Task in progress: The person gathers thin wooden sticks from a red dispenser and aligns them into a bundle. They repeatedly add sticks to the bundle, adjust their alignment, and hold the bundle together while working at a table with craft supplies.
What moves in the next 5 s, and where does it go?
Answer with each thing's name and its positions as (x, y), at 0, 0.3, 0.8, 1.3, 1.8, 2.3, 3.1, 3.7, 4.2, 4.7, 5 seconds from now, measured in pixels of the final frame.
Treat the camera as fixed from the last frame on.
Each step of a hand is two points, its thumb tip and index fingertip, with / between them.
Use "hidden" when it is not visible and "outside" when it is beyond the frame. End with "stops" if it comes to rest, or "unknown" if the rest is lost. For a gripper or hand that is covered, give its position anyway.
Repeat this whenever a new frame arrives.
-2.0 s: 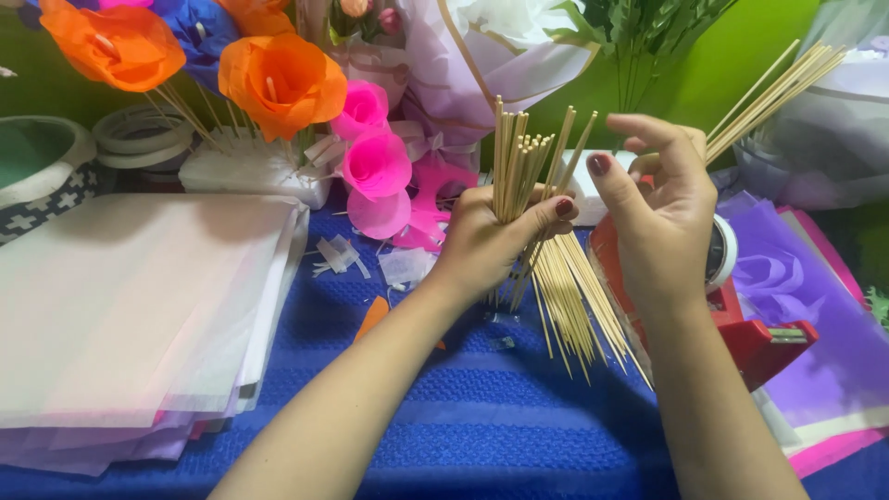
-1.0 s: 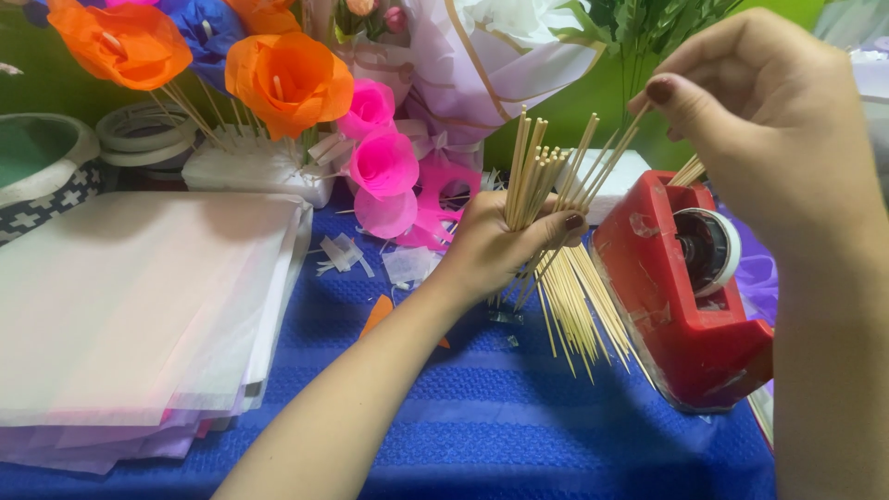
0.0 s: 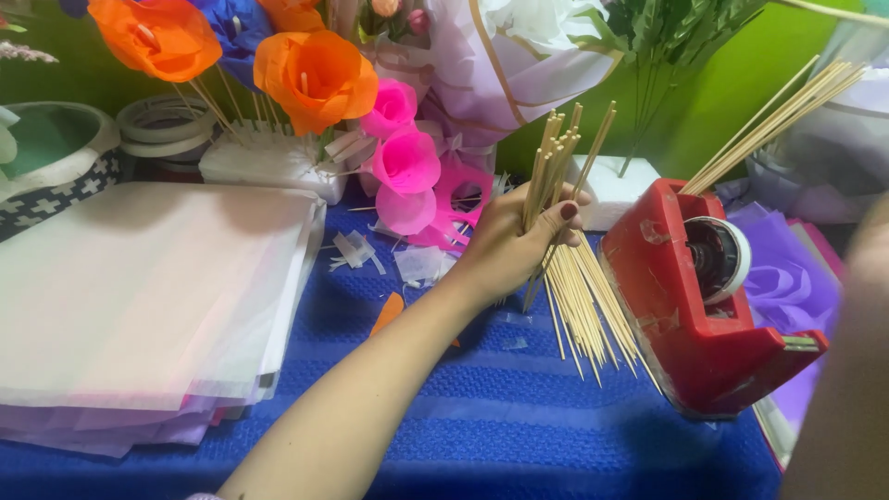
bundle of wooden sticks: (542, 206) (515, 196) (491, 187) (499, 192) (498, 181) (527, 199) (543, 224) (522, 203) (523, 200) (518, 207) (512, 209)
single wooden stick: (833, 11) (552, 146) (559, 141) (582, 138) (535, 187) hidden hidden hidden hidden hidden hidden
few thin wooden sticks: hidden hidden hidden hidden hidden hidden (649, 156) (597, 167) (589, 160) (595, 146) (545, 166)
left hand: (576, 198)/(585, 198) (554, 183)/(570, 179) (515, 159)/(532, 166) (526, 163)/(541, 152) (528, 154)/(552, 186) (565, 183)/(575, 224) (588, 219)/(590, 256) (583, 209)/(573, 188) (561, 187)/(567, 196) (555, 187)/(551, 192) (562, 187)/(559, 187)
right hand: (859, 150)/(885, 131) (637, 241)/(666, 218) (617, 265)/(641, 228) (603, 268)/(630, 221) (589, 263)/(584, 255) (567, 279)/(578, 289) (629, 242)/(616, 253) (588, 260)/(577, 272) (578, 263)/(571, 269) (622, 250)/(610, 237) (591, 263)/(581, 256)

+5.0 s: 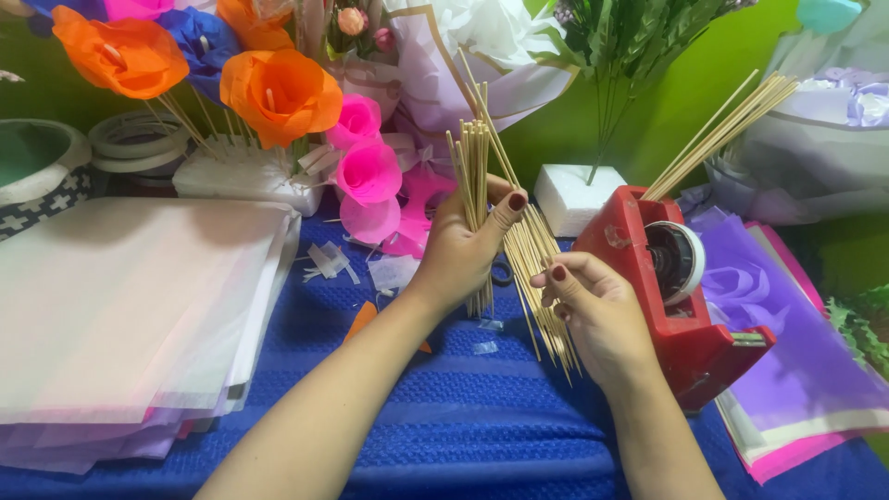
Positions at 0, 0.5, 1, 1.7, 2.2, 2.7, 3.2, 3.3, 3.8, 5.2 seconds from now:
bundle of wooden sticks: (475, 214) (469, 212) (472, 219) (496, 220) (487, 215) (500, 224) (488, 215) (488, 213) (499, 219) (512, 222)
few thin wooden sticks: (508, 174) (533, 240) (672, 222) (669, 102) (519, 180) hidden hidden hidden hidden hidden
few thin wooden sticks: hidden hidden hidden hidden hidden hidden (561, 226) (577, 212) (587, 206) (535, 232)
left hand: (521, 192)/(519, 193) (527, 192)/(516, 192) (497, 186)/(498, 238) (522, 195)/(535, 224) (510, 189)/(526, 183) (535, 205)/(553, 214) (517, 195)/(535, 204) (517, 194)/(534, 203) (535, 203)/(544, 211) (553, 217)/(556, 225)
right hand: (554, 265)/(546, 259) (539, 287)/(552, 249) (682, 211)/(653, 211) (569, 188)/(548, 193) (509, 296)/(501, 310) (534, 303)/(544, 296) (560, 260)/(559, 265) (571, 254)/(565, 257) (565, 263)/(556, 269) (536, 271)/(529, 273)

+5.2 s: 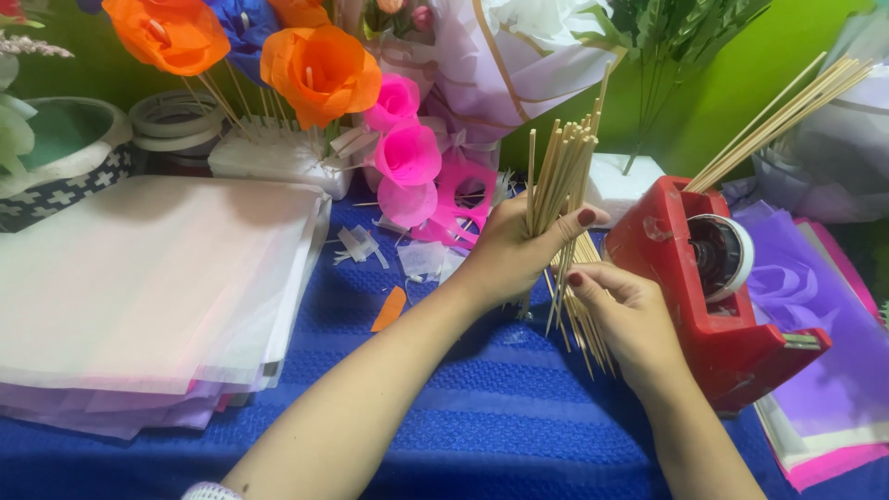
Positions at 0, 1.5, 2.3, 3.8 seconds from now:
bundle of wooden sticks: (551, 211) (527, 203) (557, 211) (534, 198)
few thin wooden sticks: hidden (597, 270) (582, 208) hidden
left hand: (598, 206)/(597, 215) (569, 187)/(560, 220) (594, 207)/(600, 221) (581, 202)/(576, 192)
right hand: (571, 263)/(563, 264) (599, 278)/(594, 274) (559, 275)/(552, 272) (606, 263)/(582, 272)

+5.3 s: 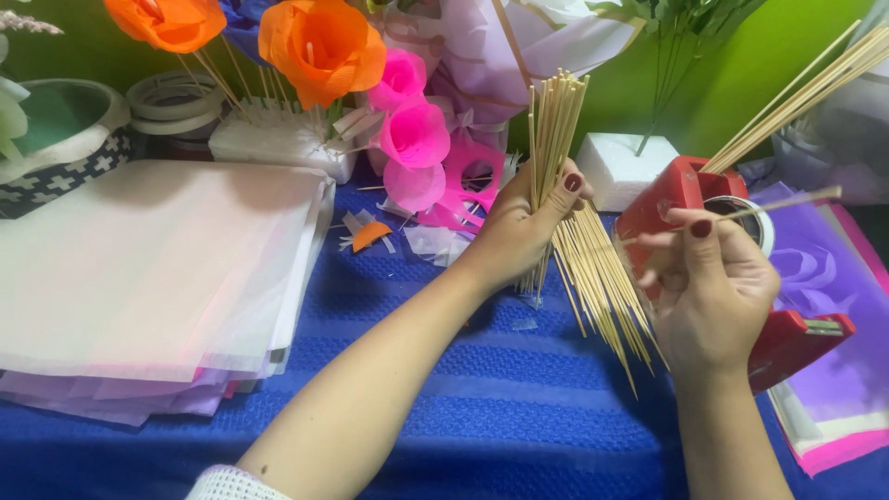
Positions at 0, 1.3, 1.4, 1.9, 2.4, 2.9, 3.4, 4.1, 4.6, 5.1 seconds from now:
bundle of wooden sticks: (546, 183) (543, 181) (543, 180) (543, 184) (563, 192) (575, 202) (571, 201) (582, 205) (563, 186) (562, 198)
few thin wooden sticks: hidden (618, 200) (634, 192) (656, 195) (684, 257) (683, 194) (644, 187) (733, 180) (627, 138) (604, 203)
left hand: (579, 179)/(587, 189) (576, 171)/(585, 171) (577, 169)/(586, 167) (574, 175)/(585, 182) (596, 192)/(614, 204) (609, 218)/(622, 226) (606, 211)/(606, 232) (618, 217)/(632, 223) (602, 178)/(613, 192) (604, 195)/(611, 214)
right hand: (698, 220)/(673, 212) (635, 245)/(627, 249) (647, 241)/(636, 248) (685, 293)/(676, 298) (763, 245)/(747, 246) (727, 174)/(742, 141) (667, 183)/(667, 163) unknown

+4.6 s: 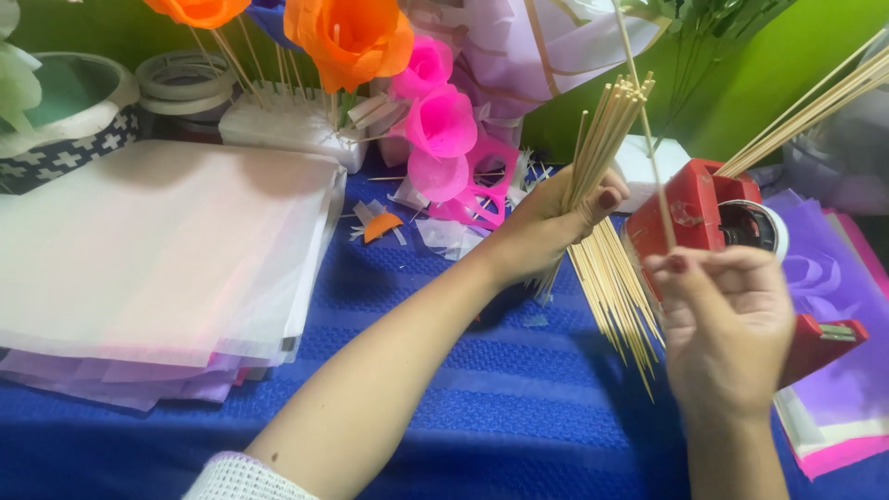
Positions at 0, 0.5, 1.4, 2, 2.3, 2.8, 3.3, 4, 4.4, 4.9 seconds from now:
bundle of wooden sticks: (583, 183) (582, 196) (572, 187) (573, 182) (567, 176) (561, 173) (582, 183) (556, 175) (558, 176) (567, 175)
few thin wooden sticks: (649, 139) (623, 203) hidden hidden hidden hidden hidden hidden hidden hidden
single wooden stick: hidden (582, 369) (537, 417) (565, 250) hidden hidden hidden hidden hidden hidden
few thin wooden sticks: hidden hidden hidden hidden hidden (637, 214) (596, 225) hidden hidden hidden
few thin wooden sticks: hidden hidden hidden hidden hidden hidden hidden (615, 195) (654, 149) (661, 137)
left hand: (625, 177)/(632, 191) (627, 194)/(630, 214) (598, 189)/(594, 212) (600, 182)/(601, 177) (604, 182)/(613, 169) (588, 172)/(598, 171) (617, 189)/(621, 191) (588, 171)/(598, 174) (597, 177)/(602, 168) (599, 182)/(609, 188)
right hand: (686, 257)/(717, 259) (588, 258)/(592, 242) (562, 356)/(561, 370) (589, 244)/(589, 239) (594, 259)/(608, 244) (639, 244)/(638, 250) (600, 252)/(593, 253) (627, 247)/(624, 247) (634, 247)/(619, 250) (669, 248)/(677, 224)

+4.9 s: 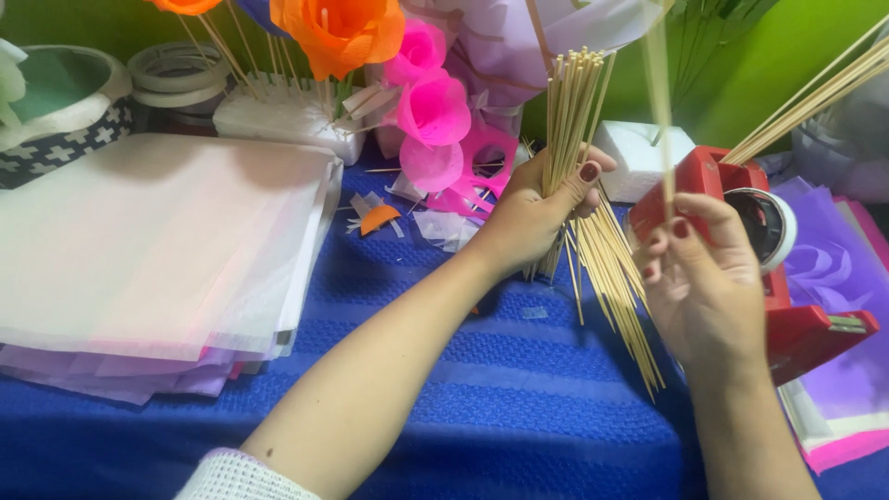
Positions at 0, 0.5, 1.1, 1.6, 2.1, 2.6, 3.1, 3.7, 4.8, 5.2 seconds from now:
bundle of wooden sticks: (564, 160) (563, 157) (568, 156) (568, 161) (558, 161) (553, 159) (549, 157) (543, 157) (550, 152) (575, 173)
few thin wooden sticks: (663, 118) (741, 221) (611, 134) hidden hidden hidden hidden hidden hidden hidden
few thin wooden sticks: hidden hidden hidden hidden hidden (628, 195) (699, 130) (612, 162) (673, 256) (635, 178)
left hand: (597, 166)/(608, 172) (601, 168)/(620, 173) (601, 169)/(616, 176) (601, 169)/(620, 184) (590, 166)/(606, 178) (583, 162)/(597, 178) (580, 155)/(597, 175) (589, 150)/(594, 149) (586, 153)/(598, 175) (613, 192)/(640, 208)
right hand: (670, 234)/(679, 210) (822, 156)/(795, 173) (676, 164)/(661, 160) (557, 265)/(587, 275) (595, 254)/(603, 260) (630, 236)/(627, 243) (669, 229)/(662, 243) (624, 229)/(606, 227) (794, 249)/(766, 238) (713, 113)/(694, 157)

